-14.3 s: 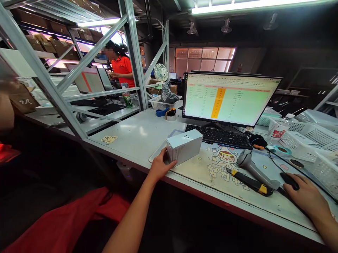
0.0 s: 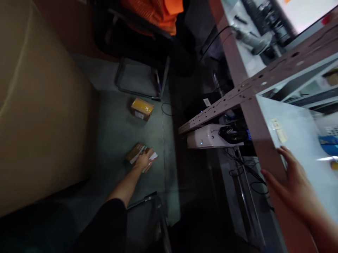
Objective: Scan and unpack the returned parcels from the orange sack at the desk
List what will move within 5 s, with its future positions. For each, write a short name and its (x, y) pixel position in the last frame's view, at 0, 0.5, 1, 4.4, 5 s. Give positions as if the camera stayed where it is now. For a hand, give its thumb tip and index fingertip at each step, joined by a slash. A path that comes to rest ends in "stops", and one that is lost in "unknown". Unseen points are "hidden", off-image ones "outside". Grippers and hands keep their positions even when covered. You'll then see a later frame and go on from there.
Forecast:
brown cardboard parcel with green-printed tape: (142, 157) (155, 159) (180, 164) outside outside
right hand: (263, 170)/(279, 147) (263, 166)/(274, 147) (287, 168)/(286, 150) outside unknown

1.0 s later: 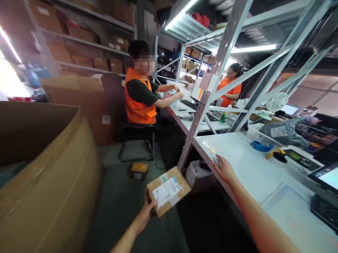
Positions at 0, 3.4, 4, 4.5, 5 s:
brown cardboard parcel with green-printed tape: (168, 190) (329, 228) outside (273, 220) (240, 245)
left hand: (157, 198)/(146, 187) (312, 233)/(279, 182) (319, 240)/(278, 181) (270, 238)/(284, 199) outside/(242, 223)
right hand: (214, 163)/(214, 155) outside unknown

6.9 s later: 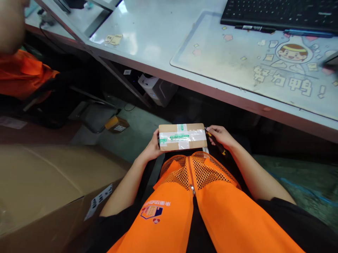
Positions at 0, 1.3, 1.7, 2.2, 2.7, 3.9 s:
brown cardboard parcel with green-printed tape: (183, 137) (181, 134) (191, 137) (188, 136) (186, 134) (185, 137)
black and yellow utility knife: (217, 143) (204, 129) (240, 139) (259, 92) (258, 71) (258, 71)
left hand: (171, 150)/(161, 128) (173, 150)/(164, 128) (180, 150)/(173, 127) (174, 148)/(168, 125) (174, 148)/(168, 124) (188, 153)/(184, 146)
right hand: (205, 129)/(207, 134) (173, 137)/(175, 135) (210, 139)/(213, 139) (238, 93)/(237, 86) (194, 124)/(193, 114) (192, 117)/(196, 125)

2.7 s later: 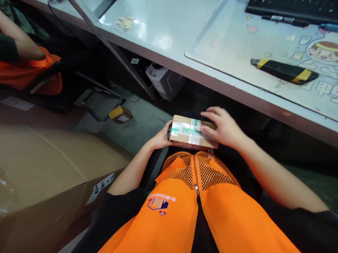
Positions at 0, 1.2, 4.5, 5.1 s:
white product box: hidden (193, 135) outside outside
left hand: (179, 145)/(174, 120) (194, 152)/(191, 145) (247, 6)/outside (277, 28)/outside
right hand: (204, 123)/(204, 112) (201, 115)/(203, 123) outside outside

